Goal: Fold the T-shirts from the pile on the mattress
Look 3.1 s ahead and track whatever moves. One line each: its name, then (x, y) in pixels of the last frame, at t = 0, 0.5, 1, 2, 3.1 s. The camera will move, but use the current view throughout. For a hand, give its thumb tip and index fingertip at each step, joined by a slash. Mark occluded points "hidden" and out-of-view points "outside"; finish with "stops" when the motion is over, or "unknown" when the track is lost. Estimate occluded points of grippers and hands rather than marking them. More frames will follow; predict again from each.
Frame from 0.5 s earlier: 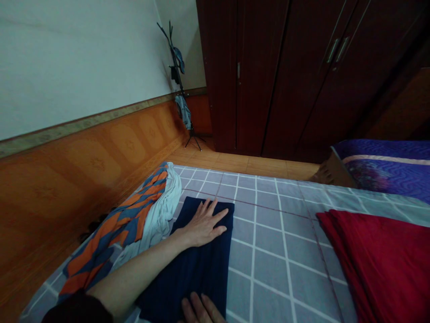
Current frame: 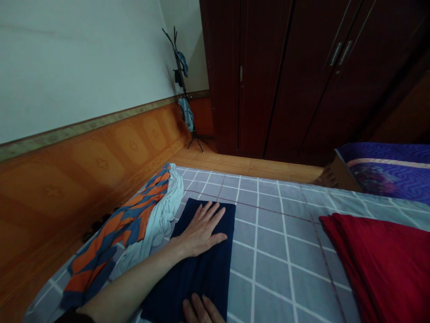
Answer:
left hand: (225, 237)/(225, 209) (208, 227)/(205, 207) (189, 265)/(194, 235) (143, 295)/(135, 304) (150, 303)/(142, 312)

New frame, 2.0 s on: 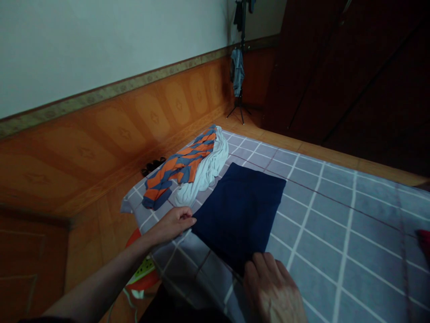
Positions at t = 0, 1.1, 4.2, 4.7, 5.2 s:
left hand: (198, 220)/(191, 223) (201, 227)/(194, 230) (228, 181)/(226, 184) (262, 198)/(268, 182) (235, 176)/(234, 166)
right hand: (260, 274)/(250, 284) (260, 278)/(252, 285) (245, 252)/(244, 262) (238, 256)/(238, 249) unknown

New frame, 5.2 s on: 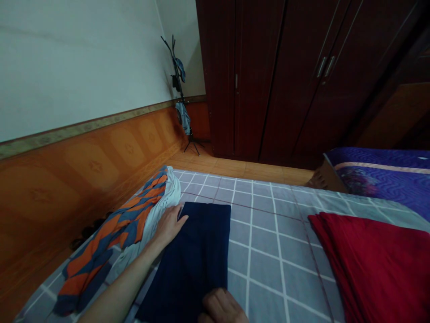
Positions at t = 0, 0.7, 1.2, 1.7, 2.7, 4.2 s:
navy blue T-shirt: (193, 260) (192, 267) (189, 265) (230, 307) outside outside
left hand: (186, 216)/(184, 204) (192, 211)/(188, 204) (197, 218)/(194, 213) (218, 229)/(218, 223) (365, 249)/(352, 226) outside

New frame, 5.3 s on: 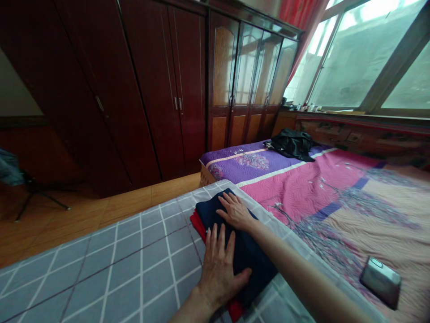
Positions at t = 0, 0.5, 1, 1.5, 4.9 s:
left hand: (250, 273)/(235, 233) (232, 245)/(215, 218) (231, 247)/(213, 218) (230, 248)/(210, 219) unknown
right hand: (219, 211)/(220, 197) (216, 209)/(219, 195) (217, 207)/(224, 193) (205, 208)/(206, 199) unknown

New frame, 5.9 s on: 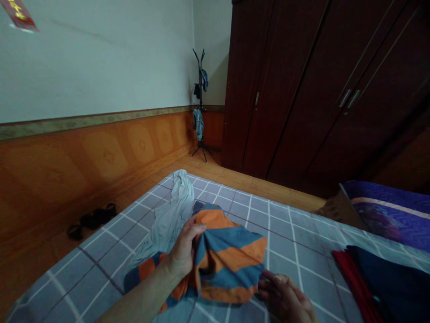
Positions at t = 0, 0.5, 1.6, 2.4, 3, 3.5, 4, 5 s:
orange and blue striped T-shirt: (215, 260) (225, 296) (219, 307) (222, 306) (220, 292) (208, 228) (208, 254) (242, 248)
left hand: (207, 225)/(212, 218) (239, 270)/(238, 245) (241, 257)/(240, 247) (229, 265)/(234, 261) (232, 279)/(228, 270) (187, 162)/(184, 162) (237, 240)/(247, 203) (250, 221)/(250, 213)
right hand: (274, 276)/(270, 281) (265, 286)/(257, 279) (251, 270)/(248, 275) (259, 276)/(263, 280) (259, 271)/(274, 286) (284, 243)/(285, 248) (254, 225)/(254, 228) (354, 168)/(337, 170)

